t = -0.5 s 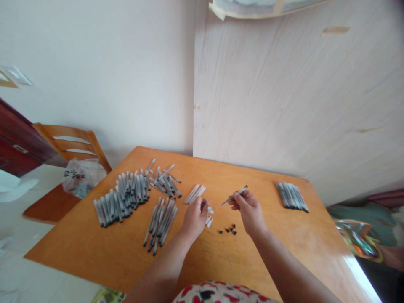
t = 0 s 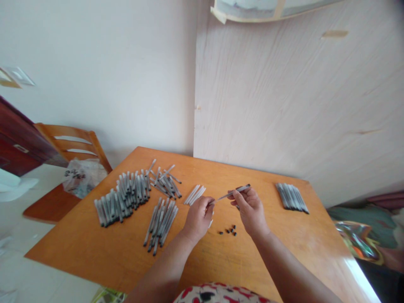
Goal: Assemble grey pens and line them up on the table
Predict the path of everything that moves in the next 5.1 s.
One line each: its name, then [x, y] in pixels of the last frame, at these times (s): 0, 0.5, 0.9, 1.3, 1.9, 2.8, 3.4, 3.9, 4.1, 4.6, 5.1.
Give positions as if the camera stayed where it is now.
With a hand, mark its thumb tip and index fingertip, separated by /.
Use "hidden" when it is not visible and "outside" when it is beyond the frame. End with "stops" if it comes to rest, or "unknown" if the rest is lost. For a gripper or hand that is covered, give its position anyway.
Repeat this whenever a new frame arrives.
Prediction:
grey pen: [231, 194] [229, 195] [231, 195] [232, 195] [234, 194] [225, 203] [254, 196] [283, 195] stops
clear pen cap: [211, 202] [213, 202] [214, 201] [214, 201] [215, 202] [211, 203] [248, 185] [282, 184] stops
left hand: [213, 205]/[215, 202] [214, 204]/[216, 201] [215, 202]/[216, 203] [216, 204]/[218, 202] [218, 203]/[219, 203] [214, 204]/[214, 202] [207, 204]/[204, 199] [199, 218]/[198, 211] stops
right hand: [235, 191]/[237, 193] [233, 193]/[233, 194] [234, 193]/[234, 195] [235, 192]/[235, 195] [237, 193]/[236, 195] [246, 202]/[244, 204] [269, 210]/[267, 213] [293, 209]/[289, 210] [295, 207]/[292, 209] [292, 205]/[290, 207] [292, 209]/[291, 209]

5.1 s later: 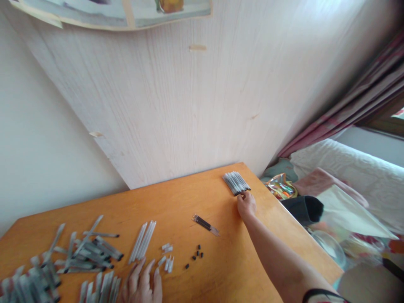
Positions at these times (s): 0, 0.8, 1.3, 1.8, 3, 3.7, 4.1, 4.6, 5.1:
translucent pen barrel: hidden hidden hidden [137, 246] [123, 253] [133, 257] [156, 259] [163, 257] [175, 264]
black ink refill: hidden hidden hidden hidden [205, 224] [206, 217] [185, 240] [180, 248] [184, 258]
left hand: [155, 272]/[153, 263] [152, 275]/[150, 264] [133, 261]/[133, 256] [135, 257]/[135, 255] [127, 256]/[125, 248] [138, 256]/[140, 249] [157, 258]/[164, 249] [161, 263]/[171, 252] [175, 270]/[185, 260]
right hand: [240, 196]/[240, 195] [233, 209]/[234, 207] [226, 211]/[227, 209] [226, 213]/[227, 211] [214, 229]/[216, 231] [212, 223]/[214, 226] [196, 235]/[197, 231] [191, 243]/[192, 237] [186, 252]/[187, 249]

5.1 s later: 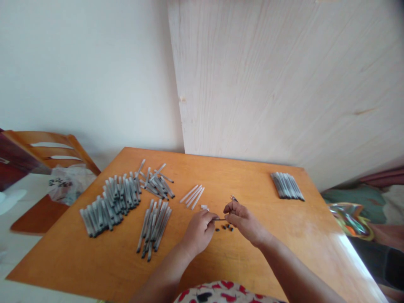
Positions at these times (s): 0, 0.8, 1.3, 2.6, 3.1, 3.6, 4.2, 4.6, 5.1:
translucent pen barrel: [211, 220] [191, 205] [193, 205] [210, 208] [210, 209] [211, 210] [214, 209] [207, 207] [206, 211]
small black pen tip: hidden [219, 229] [218, 222] [217, 205] [217, 206] [217, 207] [218, 207] [212, 201] [203, 201]
left hand: [211, 224]/[220, 221] [196, 206]/[199, 202] [198, 207]/[201, 203] [212, 214]/[217, 212] [213, 214]/[219, 213] [212, 214]/[220, 209] [213, 216]/[219, 214] [212, 209]/[217, 204] [209, 206]/[207, 202]
right hand: [226, 216]/[226, 215] [225, 235]/[219, 231] [219, 226]/[218, 228] [220, 206]/[221, 206] [221, 207]/[220, 208] [220, 208]/[220, 211] [219, 207]/[223, 219] [222, 205]/[223, 215] [210, 221]/[210, 225]

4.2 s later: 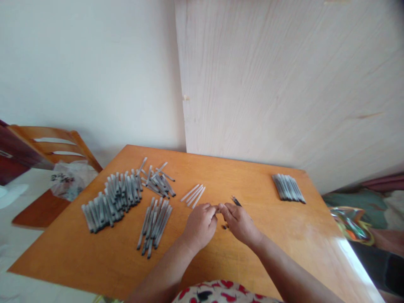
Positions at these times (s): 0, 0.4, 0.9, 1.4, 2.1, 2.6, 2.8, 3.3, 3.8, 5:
translucent pen barrel: [215, 209] [208, 206] [207, 210] [208, 223] [213, 225] [220, 232] [221, 232] [221, 233] [233, 232] [226, 221]
small black pen tip: [219, 207] [213, 201] [204, 200] [199, 202] [200, 204] hidden hidden hidden hidden hidden
left hand: [214, 215]/[220, 214] [213, 209]/[218, 204] [210, 205]/[208, 201] [199, 203]/[203, 203] [200, 204]/[202, 201] [209, 208]/[205, 205] [209, 208]/[207, 204] [225, 220]/[225, 219] [237, 236]/[239, 242] [224, 226]/[222, 231]
right hand: [220, 206]/[224, 219] [224, 205]/[224, 215] [210, 221]/[211, 225] [208, 227]/[208, 235] [214, 228]/[209, 234] [221, 233]/[215, 241] [224, 233]/[216, 241] [230, 224]/[226, 228] [242, 229]/[239, 234] [234, 218]/[234, 225]

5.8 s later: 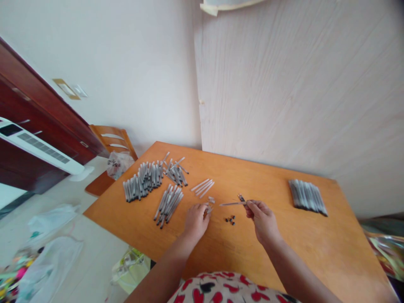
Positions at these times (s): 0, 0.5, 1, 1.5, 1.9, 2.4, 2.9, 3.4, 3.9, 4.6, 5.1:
translucent pen barrel: [237, 204] [237, 203] [236, 196] [234, 195] [232, 197] [222, 207] [219, 207] [219, 207] [219, 205] [217, 204] [228, 199]
clear pen cap: hidden [207, 208] [212, 198] [213, 197] [212, 197] [207, 194] [208, 193] [208, 194] [208, 192] [204, 191] [216, 186]
left hand: [208, 214]/[208, 213] [210, 214]/[210, 214] [212, 200]/[212, 199] [212, 200]/[214, 199] [211, 197]/[212, 197] [205, 187]/[207, 189] [209, 186]/[210, 188] [210, 186]/[211, 187] [208, 186]/[210, 185] [203, 186]/[203, 185] [209, 191]/[205, 188]
right hand: [248, 202]/[249, 207] [248, 201]/[249, 207] [253, 194]/[252, 196] [254, 193]/[252, 195] [251, 197]/[249, 199] [230, 215]/[225, 214] [226, 218]/[221, 222] [226, 218]/[221, 222] [226, 216]/[221, 218] [229, 214]/[228, 219] [241, 210]/[239, 215]

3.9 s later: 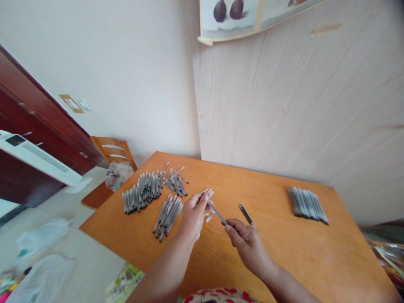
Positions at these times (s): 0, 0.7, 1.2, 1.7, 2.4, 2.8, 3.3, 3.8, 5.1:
translucent pen barrel: [220, 215] [218, 214] [228, 209] [279, 200] [290, 200] stops
clear pen cap: [208, 202] [204, 200] [216, 196] [273, 186] [286, 189] stops
left hand: [208, 196]/[210, 194] [204, 196]/[203, 195] [209, 201]/[205, 197] [215, 232]/[215, 228] [215, 232]/[215, 229] [215, 232]/[215, 230] [215, 232]/[216, 231] [216, 233]/[217, 234] [201, 208]/[201, 208]
right hand: [226, 226]/[222, 229] [230, 224]/[229, 229] [242, 220]/[240, 225] [286, 215]/[283, 216] [294, 212]/[293, 217] [294, 211]/[295, 217] [292, 214]/[291, 218] [284, 217]/[284, 221] [280, 219]/[281, 223]

